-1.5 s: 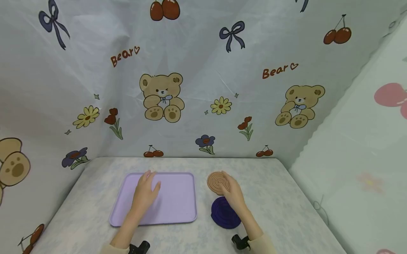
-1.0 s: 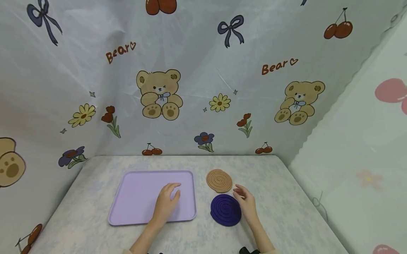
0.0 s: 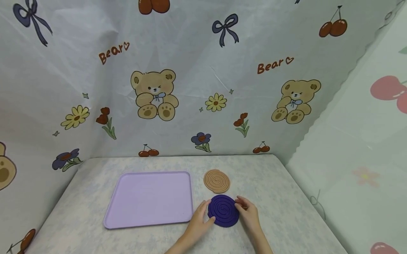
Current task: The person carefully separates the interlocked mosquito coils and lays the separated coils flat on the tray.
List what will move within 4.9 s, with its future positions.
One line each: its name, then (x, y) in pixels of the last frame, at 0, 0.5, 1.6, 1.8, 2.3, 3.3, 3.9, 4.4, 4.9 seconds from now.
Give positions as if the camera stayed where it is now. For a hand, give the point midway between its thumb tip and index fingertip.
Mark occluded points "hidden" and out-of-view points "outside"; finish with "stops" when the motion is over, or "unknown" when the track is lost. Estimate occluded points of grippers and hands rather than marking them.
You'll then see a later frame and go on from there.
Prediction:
purple spiral mosquito coil: (223, 211) (223, 210) (222, 210) (222, 208) (210, 199) (179, 181) (174, 181) (175, 177) (175, 183)
purple spiral mosquito coil: (223, 211) (223, 210) (222, 210) (222, 208) (210, 199) (179, 181) (174, 181) (175, 177) (175, 183)
left hand: (216, 210) (218, 209) (217, 210) (214, 206) (200, 195) (165, 176) (160, 175) (164, 174) (165, 176)
right hand: (239, 201) (238, 202) (238, 201) (237, 199) (226, 189) (195, 173) stops

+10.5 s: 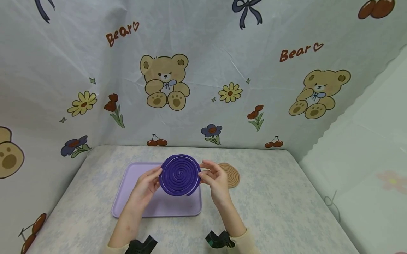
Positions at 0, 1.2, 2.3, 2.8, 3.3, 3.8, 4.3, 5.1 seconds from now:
purple spiral mosquito coil: (179, 175) (181, 177) (182, 179) (182, 178) (181, 178) (181, 177) (186, 165) (184, 176)
purple spiral mosquito coil: (179, 175) (182, 178) (182, 180) (182, 178) (181, 178) (182, 178) (186, 165) (184, 176)

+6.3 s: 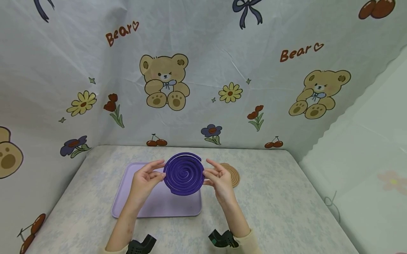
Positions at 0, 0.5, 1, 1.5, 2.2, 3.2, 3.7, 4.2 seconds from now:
purple spiral mosquito coil: (184, 174) (183, 175) (184, 177) (185, 176) (180, 172) (169, 162) (163, 161) (152, 161)
purple spiral mosquito coil: (184, 174) (183, 175) (184, 180) (186, 179) (187, 176) (192, 169) stops
left hand: (167, 169) (167, 169) (168, 173) (168, 175) (163, 170) (152, 165) (147, 164) (136, 164)

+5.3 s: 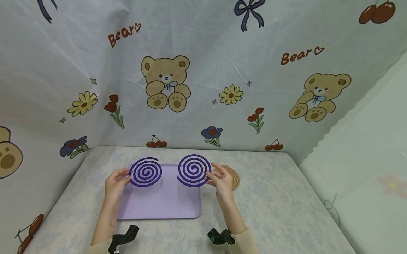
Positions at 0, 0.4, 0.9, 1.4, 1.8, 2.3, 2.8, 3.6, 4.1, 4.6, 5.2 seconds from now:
purple spiral mosquito coil: (194, 170) (194, 170) (194, 171) (194, 171) (192, 172) (185, 176) (179, 172) (175, 172) (175, 175) stops
right hand: (212, 168) (212, 169) (212, 169) (211, 170) (209, 170) (201, 174) (195, 171) (189, 170) (189, 173) (189, 174) (193, 172)

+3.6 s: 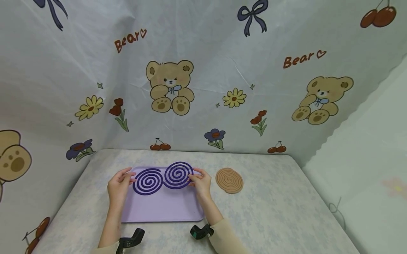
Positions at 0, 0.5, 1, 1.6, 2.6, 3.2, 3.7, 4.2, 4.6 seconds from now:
left hand: (132, 171) (132, 170) (131, 171) (132, 171) (136, 171) (152, 173) (151, 172) (163, 176) (185, 185)
right hand: (193, 173) (193, 175) (193, 177) (197, 175) (213, 172) (227, 174) (239, 176) stops

